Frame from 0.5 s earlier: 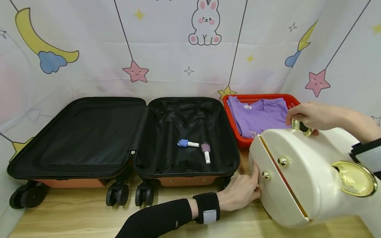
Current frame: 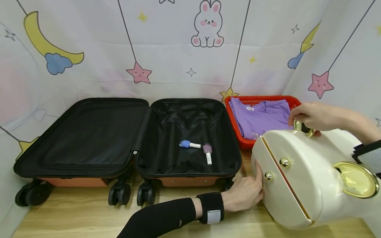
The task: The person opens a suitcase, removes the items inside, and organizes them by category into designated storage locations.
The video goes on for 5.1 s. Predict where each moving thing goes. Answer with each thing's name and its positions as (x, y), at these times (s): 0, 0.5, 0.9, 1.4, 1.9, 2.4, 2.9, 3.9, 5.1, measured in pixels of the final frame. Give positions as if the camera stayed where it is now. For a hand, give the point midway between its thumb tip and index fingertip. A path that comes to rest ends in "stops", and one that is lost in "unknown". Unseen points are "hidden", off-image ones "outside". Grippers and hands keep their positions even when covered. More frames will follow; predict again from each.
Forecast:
purple nail polish bottle: (208, 153) (208, 153) (208, 153) (208, 153) (208, 154) (209, 155) (219, 138) (264, 196) (257, 190)
left hand: (255, 173) (257, 172) (254, 174) (252, 183) (234, 151) (213, 154) (224, 138) (263, 199) (190, 148)

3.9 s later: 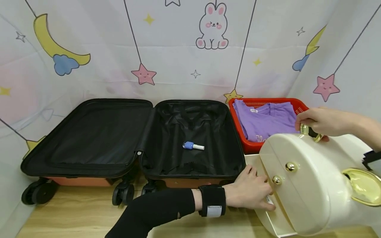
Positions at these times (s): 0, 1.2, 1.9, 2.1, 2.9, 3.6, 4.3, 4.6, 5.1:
purple nail polish bottle: (268, 199) (262, 193) (262, 193) (262, 193) (262, 193) (262, 193) (262, 193) (262, 193) hidden
blue nail polish bottle: (192, 146) (197, 148) (197, 145) (206, 140) (258, 171) (265, 187) (267, 204) (267, 204) hidden
cream cosmetic case drawer with gold knob: (264, 198) (264, 198) (264, 198) (264, 198) (264, 198) (264, 198) (264, 198) (267, 198) (272, 199)
left hand: (267, 202) (194, 149) (196, 145) (205, 139) (258, 165) (260, 176) (246, 205) (253, 200) (265, 195)

